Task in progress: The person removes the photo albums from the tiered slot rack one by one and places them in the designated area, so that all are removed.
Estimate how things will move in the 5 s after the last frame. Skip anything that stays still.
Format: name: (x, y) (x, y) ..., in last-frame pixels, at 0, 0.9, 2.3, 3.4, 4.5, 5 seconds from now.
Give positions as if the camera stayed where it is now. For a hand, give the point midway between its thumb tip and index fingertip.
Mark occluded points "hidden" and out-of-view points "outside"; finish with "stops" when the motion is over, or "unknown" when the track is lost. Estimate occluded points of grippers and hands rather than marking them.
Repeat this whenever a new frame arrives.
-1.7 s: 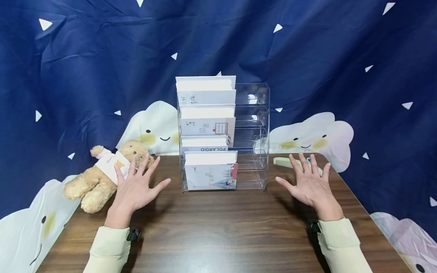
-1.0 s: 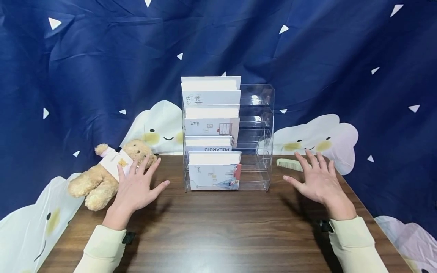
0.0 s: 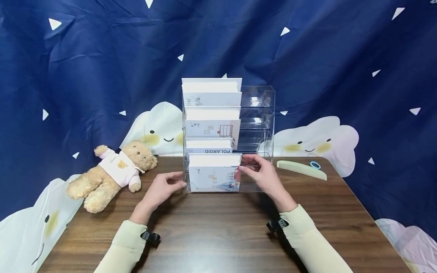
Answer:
white photo album with blue and red illustration: (214, 176) (214, 176) (220, 170) (241, 170) (285, 178) (306, 186)
right hand: (246, 162) (243, 164) (251, 158) (273, 157) (319, 170) (341, 179)

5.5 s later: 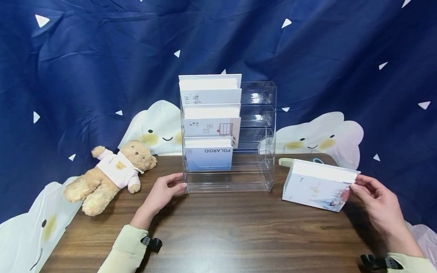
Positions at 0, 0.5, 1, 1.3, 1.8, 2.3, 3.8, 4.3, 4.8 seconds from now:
white photo album with blue and red illustration: (318, 188) (315, 188) (312, 185) (311, 185) (309, 186) (306, 188) stops
right hand: (356, 182) (354, 178) (349, 174) (347, 173) (343, 174) (338, 172) (333, 176) stops

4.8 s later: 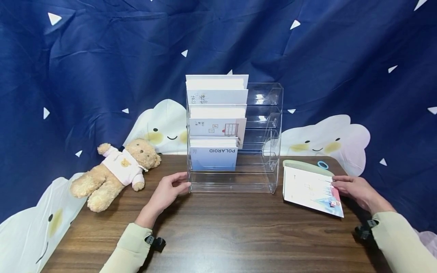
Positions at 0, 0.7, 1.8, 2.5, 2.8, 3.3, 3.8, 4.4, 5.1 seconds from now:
right hand: (338, 180) (336, 182) (337, 172) (312, 161) (297, 158) (274, 153) (255, 151) (241, 147) (240, 146)

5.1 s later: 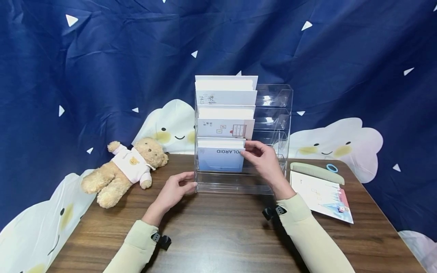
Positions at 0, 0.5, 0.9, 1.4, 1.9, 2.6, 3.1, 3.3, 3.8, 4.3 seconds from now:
blue Polaroid photo album: (221, 158) (221, 157) (220, 156) (222, 154) (225, 153) (229, 151) (231, 158) (231, 161) (228, 178) (223, 194)
right hand: (247, 148) (246, 147) (245, 145) (248, 142) (251, 142) (257, 139) (259, 147) (260, 150) (255, 165) (250, 180)

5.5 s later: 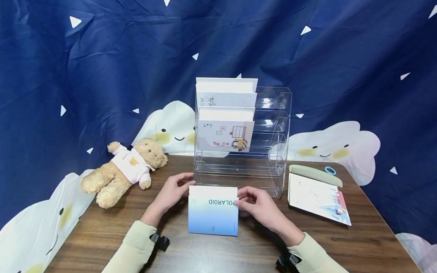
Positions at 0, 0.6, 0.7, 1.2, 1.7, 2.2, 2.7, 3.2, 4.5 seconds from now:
blue Polaroid photo album: (213, 212) (212, 213) (212, 213) (210, 213) (209, 218) (208, 221) stops
right hand: (240, 199) (238, 199) (238, 198) (237, 196) (235, 200) (235, 202) (233, 205) (234, 207) (234, 210)

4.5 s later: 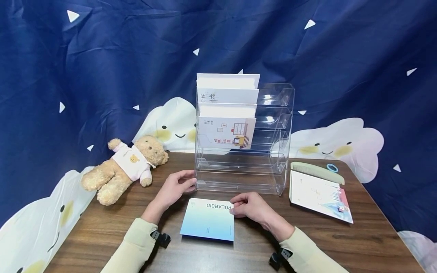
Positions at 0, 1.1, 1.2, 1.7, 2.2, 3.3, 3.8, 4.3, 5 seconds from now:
right hand: (236, 208) (237, 199) (237, 196) (240, 176) (252, 144) (258, 121) (258, 121) (257, 116) (256, 115)

